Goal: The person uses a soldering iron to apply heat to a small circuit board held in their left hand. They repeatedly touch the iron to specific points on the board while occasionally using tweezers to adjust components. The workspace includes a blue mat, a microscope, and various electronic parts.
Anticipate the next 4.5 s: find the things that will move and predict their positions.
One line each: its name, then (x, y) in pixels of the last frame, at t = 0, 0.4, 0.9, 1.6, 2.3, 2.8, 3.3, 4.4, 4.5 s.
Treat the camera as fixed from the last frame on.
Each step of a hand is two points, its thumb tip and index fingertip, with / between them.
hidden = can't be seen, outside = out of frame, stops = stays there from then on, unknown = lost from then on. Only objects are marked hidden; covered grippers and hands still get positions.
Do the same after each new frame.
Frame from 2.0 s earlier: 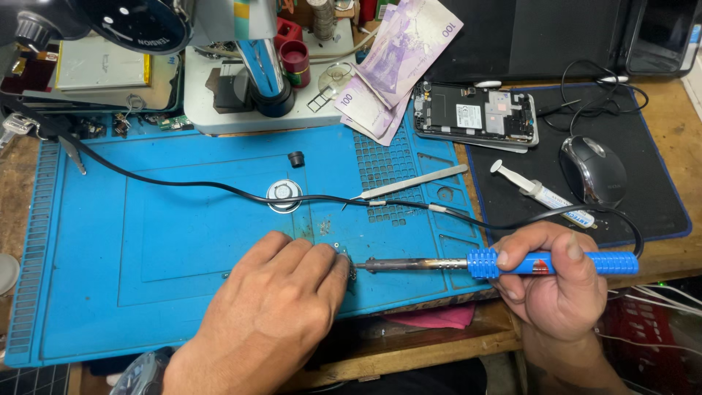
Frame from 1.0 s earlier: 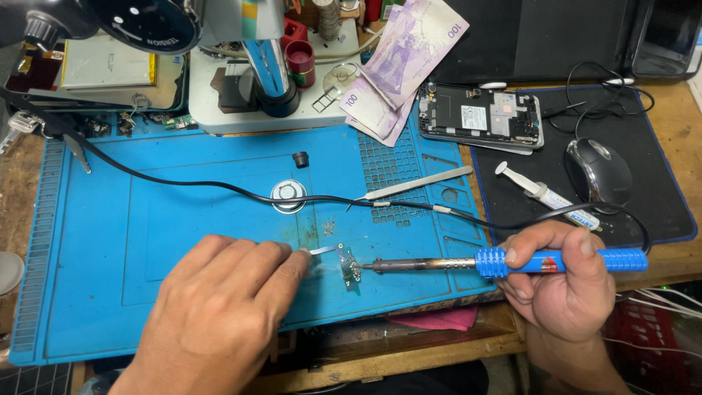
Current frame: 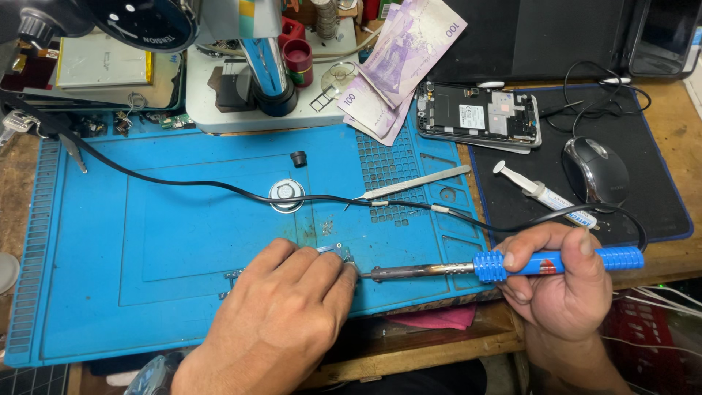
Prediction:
blue-handled soldering iron: (491, 266) (496, 263) (497, 267) (534, 239) (529, 277) (499, 294) (498, 291) (494, 288) (494, 285)
blue phone circuit board: (324, 249) (271, 282) (271, 282) (267, 290) (273, 306) (267, 289) stops
left hand: (332, 296)/(345, 267) (239, 255)/(257, 222) (172, 206)/(169, 205) (267, 340)/(235, 266) (255, 323)/(253, 285) (248, 315)/(255, 263) (246, 310)/(249, 256) (245, 314)/(243, 257) (246, 314)/(243, 256)
right hand: (590, 233)/(517, 267) (600, 228)/(526, 268) (600, 229)/(526, 268) (635, 252)/(568, 228) (609, 269)/(572, 267) (565, 294)/(534, 276) (567, 291)/(535, 273) (559, 282)/(528, 267) (559, 282)/(529, 267)

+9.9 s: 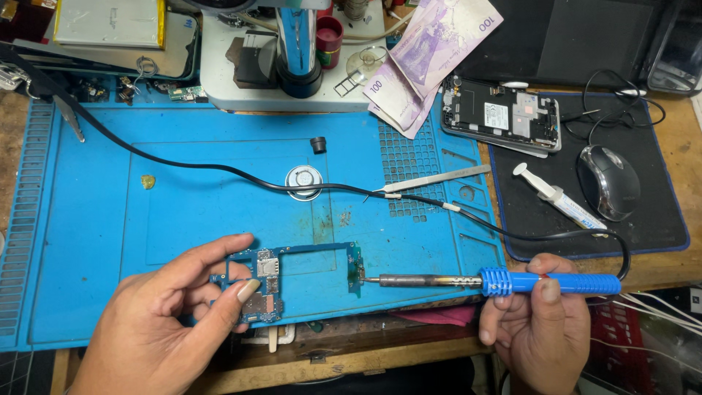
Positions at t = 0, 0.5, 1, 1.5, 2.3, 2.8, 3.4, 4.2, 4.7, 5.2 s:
blue-handled soldering iron: (497, 282) (496, 281) (514, 285) (530, 285) (525, 280) (508, 279) (505, 280) stops
blue phone circuit board: (270, 275) (268, 277) (266, 279) (275, 274) (246, 251) (266, 267) stops
left hand: (244, 298)/(245, 244) (240, 293)/(245, 243) (236, 295)/(234, 245) (241, 297)/(243, 245) (207, 263)/(209, 226) (226, 280)/(232, 241) (229, 282)/(236, 242) stops
right hand: (554, 282)/(533, 264) (555, 284)/(534, 266) (586, 294)/(556, 268) (610, 297)/(575, 266) (603, 290)/(565, 275) (579, 289)/(545, 266) (575, 290)/(544, 265) (570, 288)/(542, 265) stops

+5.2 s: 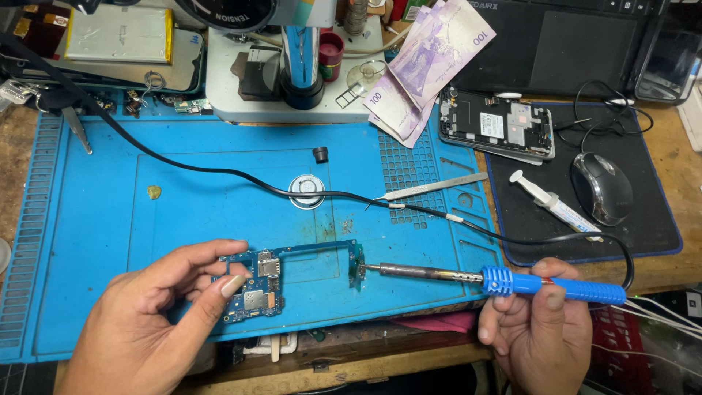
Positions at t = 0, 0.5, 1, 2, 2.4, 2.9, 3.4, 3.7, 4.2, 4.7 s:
blue-handled soldering iron: (499, 281) (500, 280) (503, 282) (498, 282) (499, 282) (498, 282) (497, 282) (497, 281) (534, 290) (510, 286)
right hand: (562, 289)/(539, 267) (563, 288)/(541, 267) (572, 292)/(541, 268) (564, 289)/(536, 267) (565, 290)/(538, 268) (563, 289)/(537, 267) (562, 289)/(537, 267) (561, 288)/(536, 267) (620, 308)/(581, 272) (583, 297)/(549, 282)

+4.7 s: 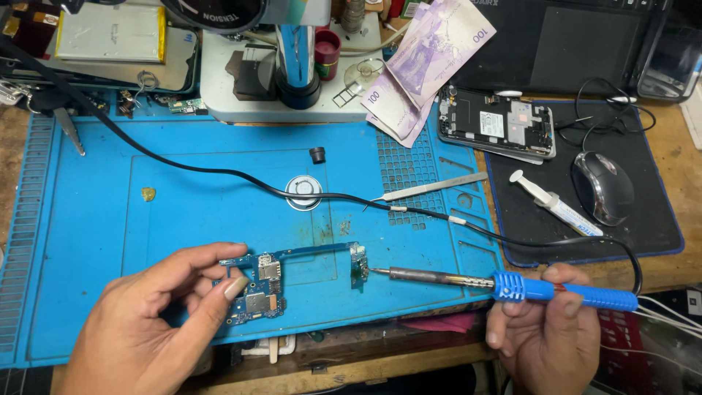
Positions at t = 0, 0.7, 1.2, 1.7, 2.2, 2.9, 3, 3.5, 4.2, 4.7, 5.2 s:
right hand: (583, 298)/(548, 283) (577, 295)/(546, 269) (577, 293)/(546, 267) (576, 292)/(546, 267) (571, 290)/(543, 267) (569, 291)/(543, 268) (568, 290)/(540, 267) (571, 289)/(542, 266) (567, 290)/(538, 271) (561, 284)/(535, 269) (560, 283)/(533, 267)

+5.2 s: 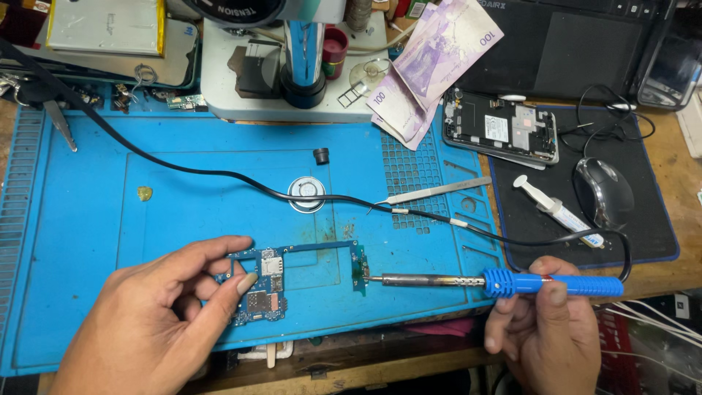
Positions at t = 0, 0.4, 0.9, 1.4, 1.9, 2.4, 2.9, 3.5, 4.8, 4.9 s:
right hand: (563, 284)/(535, 268) (565, 284)/(535, 267) (568, 285)/(538, 268) (568, 285)/(537, 268) (566, 283)/(537, 269) (567, 283)/(537, 267) (567, 283)/(535, 268) (562, 283)/(538, 268) (560, 279)/(549, 273) (561, 282)/(553, 276)

